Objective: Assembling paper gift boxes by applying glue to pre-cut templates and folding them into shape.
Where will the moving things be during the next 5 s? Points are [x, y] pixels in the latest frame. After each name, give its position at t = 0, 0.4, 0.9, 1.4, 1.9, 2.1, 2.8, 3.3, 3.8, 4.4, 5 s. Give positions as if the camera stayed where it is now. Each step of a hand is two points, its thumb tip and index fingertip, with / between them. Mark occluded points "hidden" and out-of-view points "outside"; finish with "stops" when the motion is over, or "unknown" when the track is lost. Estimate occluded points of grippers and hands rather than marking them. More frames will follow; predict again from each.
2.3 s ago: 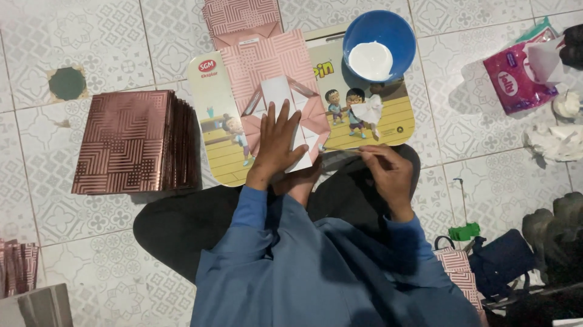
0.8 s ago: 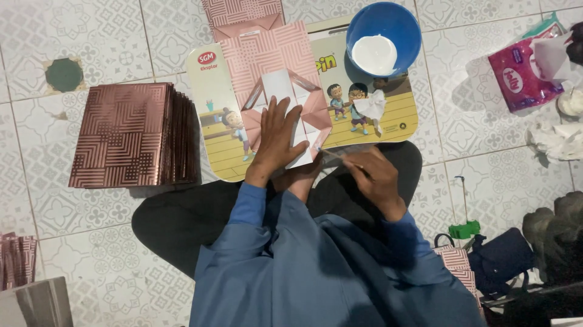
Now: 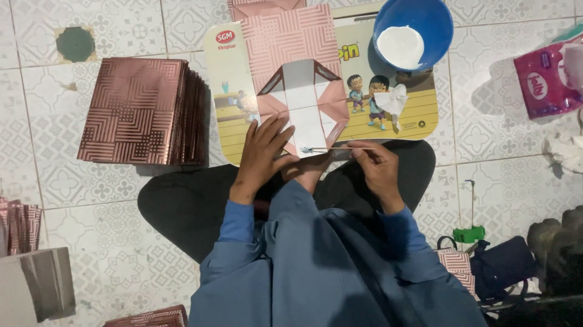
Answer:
thin glue brush: [333, 149] [335, 151] [335, 157] [338, 156] [333, 156] [342, 153] [296, 151] [307, 154] [297, 145] [308, 148] [315, 151]
left hand: [299, 161]/[294, 128] [299, 161]/[294, 128] [298, 161]/[295, 128] [296, 161]/[294, 129] [296, 161]/[294, 128] [295, 162]/[294, 127] [293, 162]/[281, 116] stops
right hand: [353, 148]/[350, 142] [352, 153]/[346, 149] [343, 159]/[338, 154] [350, 159]/[343, 155] [347, 160]/[341, 156] [358, 159]/[350, 154] [310, 157]/[301, 155] [324, 161]/[314, 157] [308, 148]/[304, 144] [320, 148]/[316, 145] [327, 154]/[321, 148]

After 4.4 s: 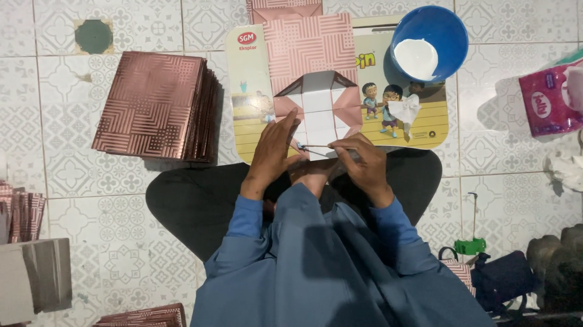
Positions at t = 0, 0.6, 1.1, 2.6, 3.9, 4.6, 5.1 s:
thin glue brush: [324, 146] [331, 150] [334, 160] [451, 73] stops
pink patterned paper gift bag: [312, 86] [314, 86] [314, 86] [312, 84] [312, 74] stops
crumpled white tissue: [404, 111] [404, 111] [404, 111] [404, 111] [404, 111] [309, 112] [279, 92]
left hand: [305, 160]/[294, 110] [303, 160]/[295, 111] [304, 159]/[294, 110] [267, 106]/[282, 70] [329, 125]/[332, 102] [334, 138]/[331, 135] [335, 135]/[332, 119]
right hand: [336, 148]/[332, 144] [343, 154]/[338, 148] [349, 167]/[342, 163] [379, 96]/[380, 67] [331, 132]/[344, 80] [317, 114]/[313, 109] [282, 88]/[281, 84]

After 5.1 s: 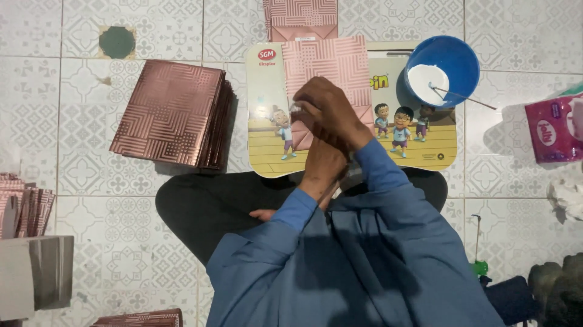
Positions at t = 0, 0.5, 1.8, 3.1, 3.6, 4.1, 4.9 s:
crumpled white tissue: [296, 107] [336, 113] [353, 119] [386, 133] [412, 130] [404, 130] [404, 130]
left hand: [347, 151]/[343, 135] [346, 144]/[343, 125] [344, 143]/[344, 120] [343, 144]/[344, 121] [335, 138]/[342, 120] [333, 139]/[334, 104] [309, 122]/[295, 99]
right hand: [298, 104]/[296, 100] [338, 111]/[338, 105] [356, 123]/[360, 123] [389, 136]/[393, 130] [421, 134]/[418, 134] [425, 135]/[430, 120] [336, 93]/[353, 67]

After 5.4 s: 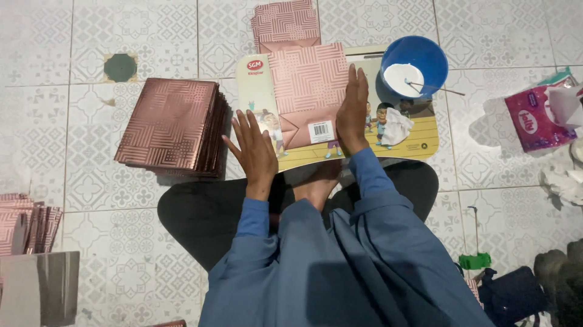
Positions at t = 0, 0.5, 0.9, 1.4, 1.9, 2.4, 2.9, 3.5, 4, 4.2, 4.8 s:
thin glue brush: [435, 88] [435, 88] [435, 88] [435, 88] [435, 88] [435, 88] [435, 88] [435, 88] [435, 88] [435, 88] [409, 96]
pink patterned paper gift bag: [168, 123] [168, 123] [167, 113] [153, 123] [154, 116] [300, 78] [310, 91] [306, 104] [308, 101] [304, 101] [304, 98]
left hand: [265, 132]/[249, 112] [154, 156]/[118, 150] [137, 147]/[114, 144] [110, 154]/[110, 157] [60, 166]/[67, 141] [281, 125]/[261, 96] [287, 129]/[293, 116] [286, 109]/[288, 103] [299, 121]/[301, 111] [301, 122]/[300, 110] [312, 125]/[306, 107]
right hand: [345, 91]/[352, 63] [224, 141]/[218, 124] [189, 143]/[203, 116] [200, 144]/[186, 115] [212, 113]/[199, 106] [331, 66]/[347, 48] [338, 127]/[337, 112] [348, 159]/[339, 154] [348, 143]/[343, 136] [406, 113]/[429, 107] [409, 96]/[409, 90]

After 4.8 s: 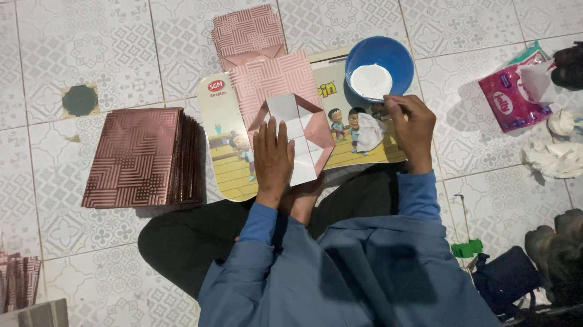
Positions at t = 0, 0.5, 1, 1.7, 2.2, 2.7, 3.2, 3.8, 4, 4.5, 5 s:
thin glue brush: [388, 99] [358, 99] [329, 97] [330, 102] [326, 97] [339, 107] [335, 106] [276, 121] [281, 115] [284, 111] [275, 127]
right hand: [387, 102]/[386, 96] [372, 100]/[369, 95] [332, 93]/[329, 90] [333, 98]/[333, 98] [329, 94]/[328, 93] [347, 101]/[345, 103] [336, 102]/[336, 102] [278, 118]/[278, 117] [284, 110]/[283, 111] [281, 112]/[280, 109] [272, 129]/[270, 128]

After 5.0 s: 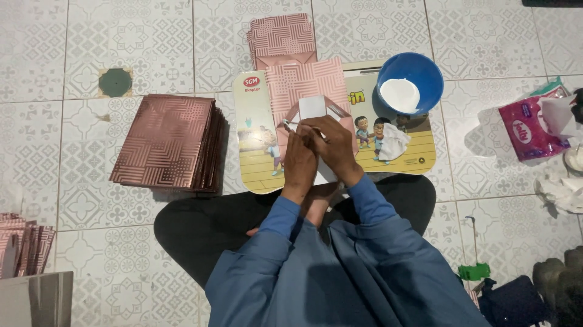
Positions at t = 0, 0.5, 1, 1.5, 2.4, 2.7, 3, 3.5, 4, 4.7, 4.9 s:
thin glue brush: [301, 124] [322, 110] [306, 121] [296, 124] [371, 169] [366, 168] [375, 156] [363, 177] [372, 164] [344, 174] [342, 176]
left hand: [315, 144]/[310, 131] [319, 141]/[314, 124] [318, 143]/[314, 130] [318, 145]/[314, 126] [335, 157]/[322, 129] [334, 158]/[329, 133] [335, 158]/[329, 133] [333, 158]/[329, 135] [329, 157]/[329, 134] [311, 184]/[308, 156] [310, 183]/[307, 157]
right hand: [302, 125]/[300, 124] [332, 113]/[328, 104] [313, 124]/[307, 121] [305, 136]/[299, 132] [391, 164]/[389, 163] [383, 161]/[382, 160] [391, 157]/[389, 156] [370, 181]/[369, 179] [382, 164]/[379, 163] [360, 170]/[356, 168] [354, 174]/[350, 169]

